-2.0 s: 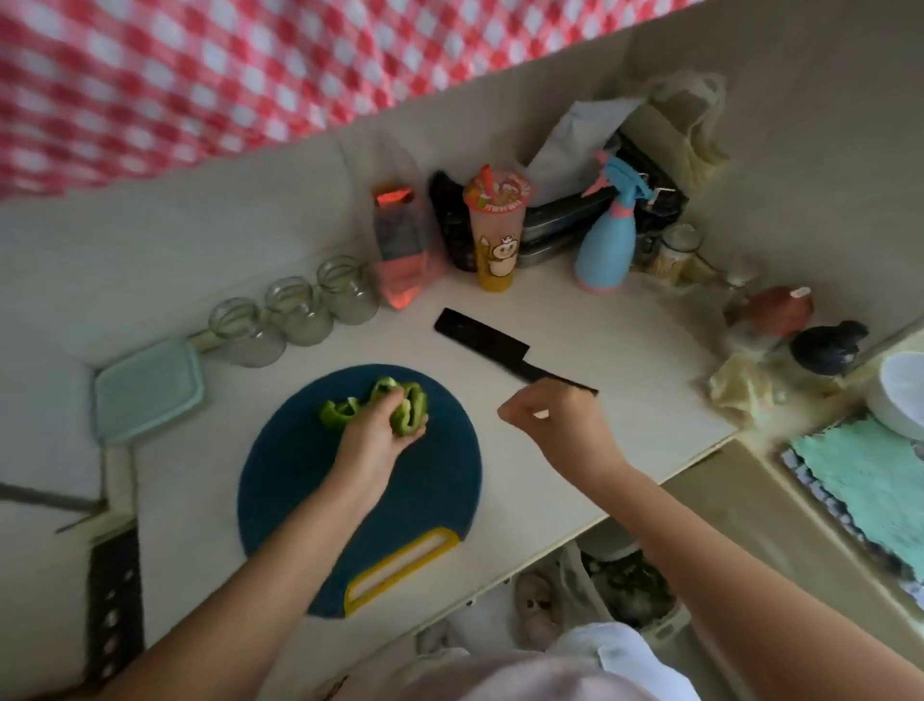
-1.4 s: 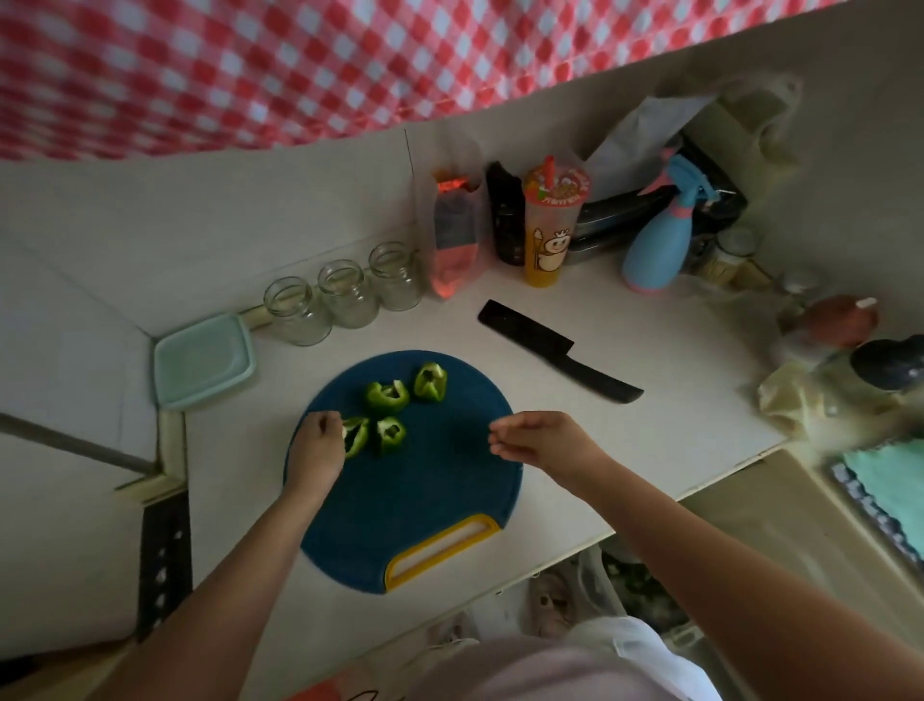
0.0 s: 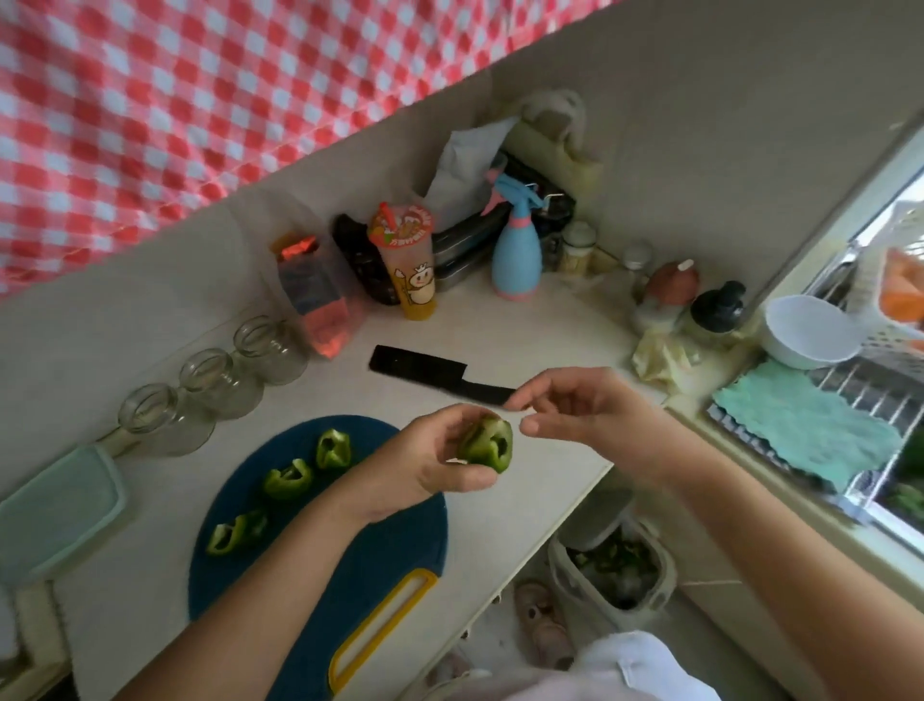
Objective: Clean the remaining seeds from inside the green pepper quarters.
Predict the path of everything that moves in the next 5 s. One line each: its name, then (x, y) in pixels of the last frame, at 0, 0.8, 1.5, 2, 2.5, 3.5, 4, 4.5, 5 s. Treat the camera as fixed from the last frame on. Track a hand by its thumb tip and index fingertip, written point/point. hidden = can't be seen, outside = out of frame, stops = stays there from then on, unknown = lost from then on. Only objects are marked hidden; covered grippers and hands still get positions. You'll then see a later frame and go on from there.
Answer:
green pepper quarter: (488, 444) (705, 439) (717, 453) (736, 457) (696, 470) (678, 481) (683, 478) (679, 472) (688, 490)
left hand: (498, 479)/(502, 427) (759, 434)/(760, 448) (751, 445)/(767, 461) (784, 475)/(795, 459) (741, 481)/(736, 473) (694, 464)/(719, 490) (703, 461)/(730, 493) (716, 485)/(715, 476) (727, 505)/(731, 478)
right hand: (516, 427)/(504, 412) (745, 423)/(725, 425) (758, 442)/(743, 419) (796, 423)/(781, 423) (764, 517)/(727, 495) (733, 508)/(715, 495) (715, 505)/(721, 479) (739, 496)/(724, 488) (715, 488)/(718, 476)

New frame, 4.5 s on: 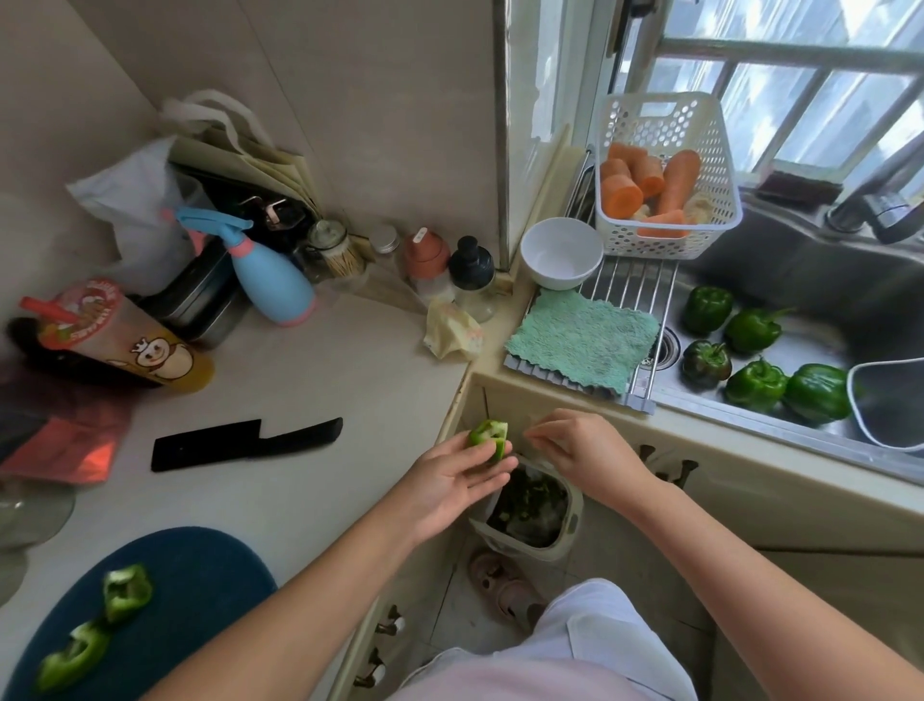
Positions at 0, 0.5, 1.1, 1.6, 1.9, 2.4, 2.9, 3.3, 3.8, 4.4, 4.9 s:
green pepper quarter: (489, 438) (500, 451) (488, 429) (476, 442) (476, 450) (483, 466) (489, 441) (493, 456) (463, 456) (238, 534) (190, 615)
left hand: (495, 452)/(503, 437) (508, 468)/(513, 434) (495, 446)/(510, 424) (479, 473)/(489, 420) (478, 484)/(490, 428) (485, 480)/(506, 449) (486, 441)/(508, 441) (488, 474)/(517, 439) (454, 464)/(484, 437) (226, 538)/(225, 521) (146, 632)/(152, 598)
right hand: (533, 443)/(522, 440) (502, 451)/(501, 438) (497, 431)/(496, 415) (513, 431)/(525, 430) (538, 438)/(523, 434) (481, 467)/(474, 448) (490, 425)/(486, 417) (511, 408)/(512, 407) (541, 445)/(528, 424) (312, 481)/(304, 474) (256, 500)/(239, 487)

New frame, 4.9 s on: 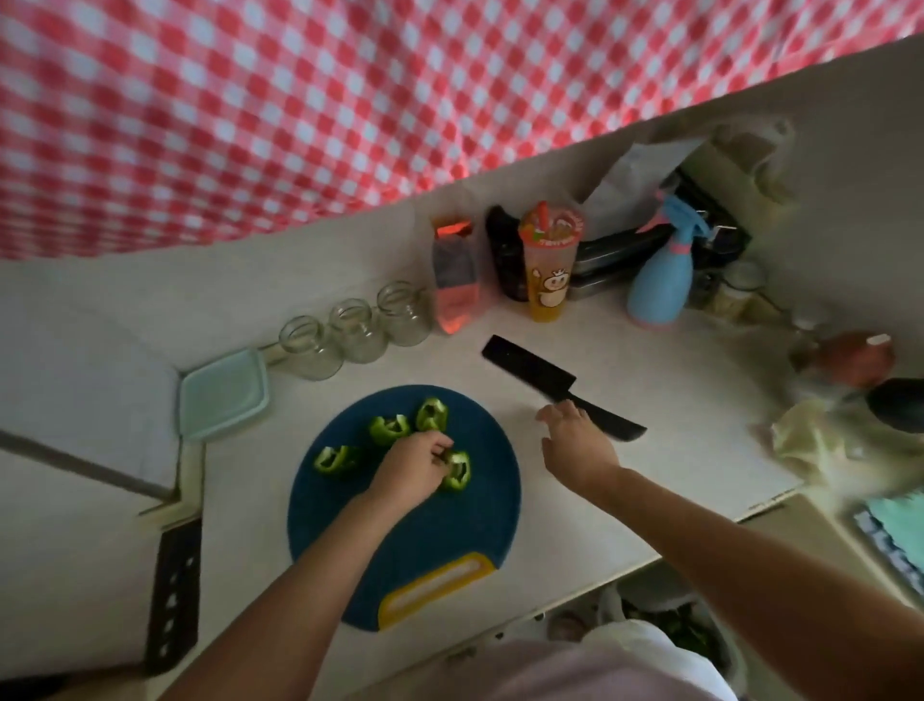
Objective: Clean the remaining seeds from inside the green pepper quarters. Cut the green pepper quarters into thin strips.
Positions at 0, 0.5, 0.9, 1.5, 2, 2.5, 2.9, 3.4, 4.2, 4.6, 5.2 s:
black kitchen knife: (562, 387) (556, 382) (556, 384) (551, 404) (484, 467) (490, 475) (480, 476) (474, 482) (467, 466) (462, 450) (477, 454)
green pepper quarter: (432, 415) (432, 414) (401, 413) stops
left hand: (441, 458)/(451, 440) (434, 427)/(445, 395) (408, 425)/(410, 386) (459, 493)/(447, 445) (477, 486)/(443, 441) (478, 489)/(451, 459) (479, 487)/(452, 455) (477, 485)/(452, 440) (476, 486)/(453, 458) (475, 486)/(451, 460) (476, 496)/(452, 463)
right hand: (553, 437)/(542, 416) (540, 412)/(544, 393) (573, 410)/(559, 384) (550, 422)/(558, 406) (501, 500)/(507, 495) (506, 490)/(516, 500) (495, 507)/(508, 512) (487, 512)/(502, 516) (478, 493)/(489, 491) (471, 475)/(483, 477) (494, 474)/(508, 490)

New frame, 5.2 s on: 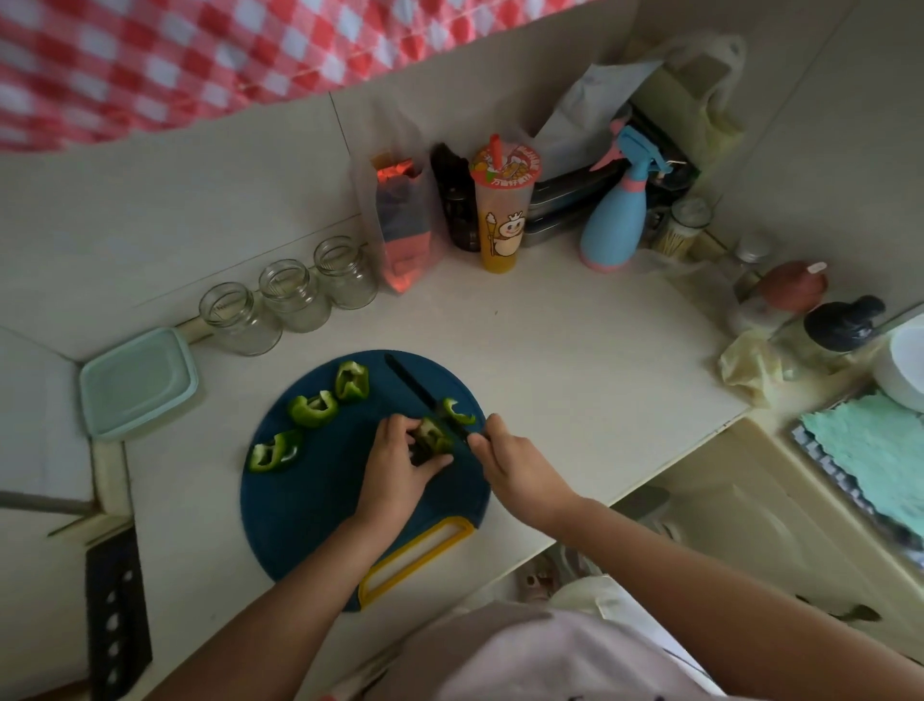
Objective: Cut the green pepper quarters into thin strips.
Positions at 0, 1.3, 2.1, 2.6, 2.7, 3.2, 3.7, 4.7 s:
black kitchen knife: (449, 418) (446, 446) (449, 423) (460, 433) (455, 439) (449, 444) (448, 439) (443, 449)
right hand: (469, 436)/(485, 450) (457, 470)/(474, 476) (458, 408)/(460, 433) (478, 434)/(491, 458) (474, 448)/(488, 468) (469, 465)/(481, 478) (468, 454)/(479, 472) (458, 468)/(476, 482)

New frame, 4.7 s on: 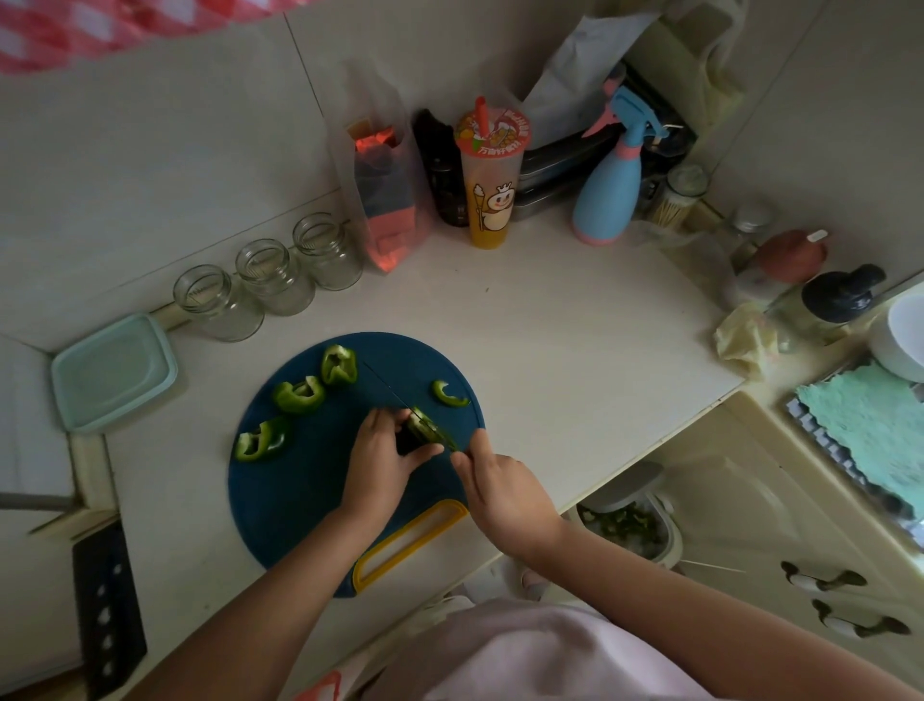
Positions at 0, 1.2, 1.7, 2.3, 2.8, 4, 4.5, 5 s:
black kitchen knife: (433, 434) (424, 431) (424, 430) (418, 426) (417, 426) (485, 357) (478, 371) (443, 419)
thin green pepper strip: hidden (475, 434) (475, 434) (475, 434) (475, 434) (473, 449) (425, 387) (422, 389)
left hand: (436, 445)/(406, 418) (432, 442)/(407, 428) (430, 444)/(409, 414) (426, 442)/(401, 411) (422, 443)/(399, 416) (473, 462)/(479, 423) (427, 392)/(423, 363) (420, 456)/(392, 405)
right hand: (449, 453)/(468, 466) (442, 455)/(453, 453) (434, 452)/(443, 460) (425, 443)/(437, 447) (422, 453)/(433, 458) (497, 368)/(519, 383) (490, 383)/(511, 398) (462, 433)/(481, 446)

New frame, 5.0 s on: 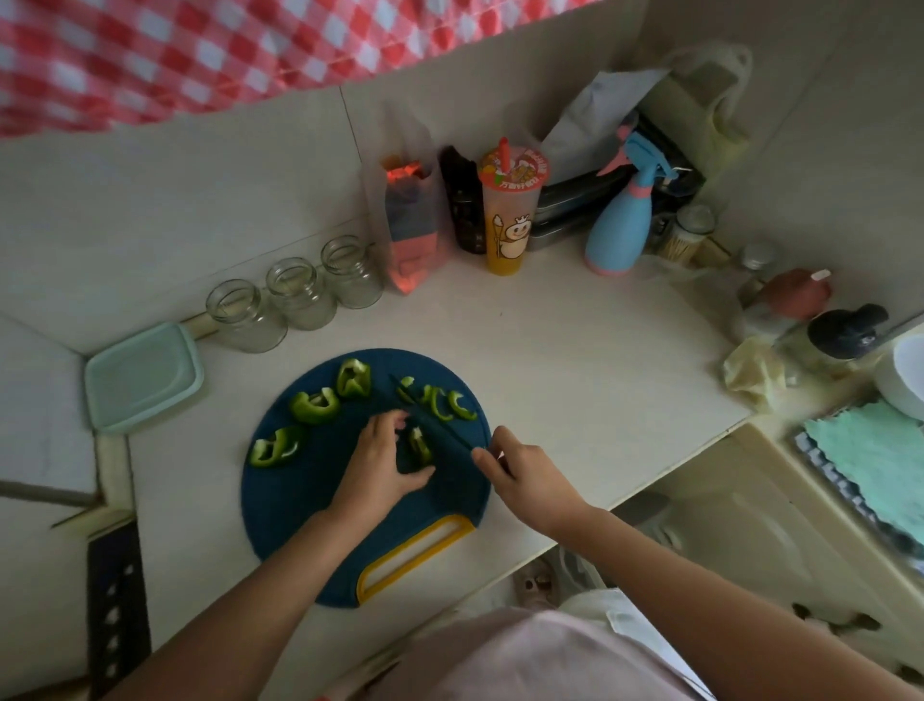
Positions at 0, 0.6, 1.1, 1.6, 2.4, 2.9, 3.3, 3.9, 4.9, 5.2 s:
black kitchen knife: (456, 435) (443, 455) (434, 453) (436, 453) (453, 442) (454, 461) (448, 462) (440, 468) (427, 458) (428, 458)
left hand: (431, 472)/(407, 420) (440, 473)/(409, 446) (439, 471)/(403, 442) (439, 473)/(406, 443) (422, 456)/(411, 442) (425, 458)/(409, 451) (425, 456)/(410, 453) (420, 458)/(413, 455) (411, 457)/(412, 452) (412, 454)/(408, 452)
right hand: (474, 449)/(493, 463) (464, 466)/(482, 486) (456, 464)/(475, 485) (456, 465)/(475, 485) (474, 452)/(485, 474) (475, 459)/(484, 481) (470, 471)/(486, 490) (453, 483)/(471, 496) (433, 475)/(448, 483) (437, 476)/(453, 486)

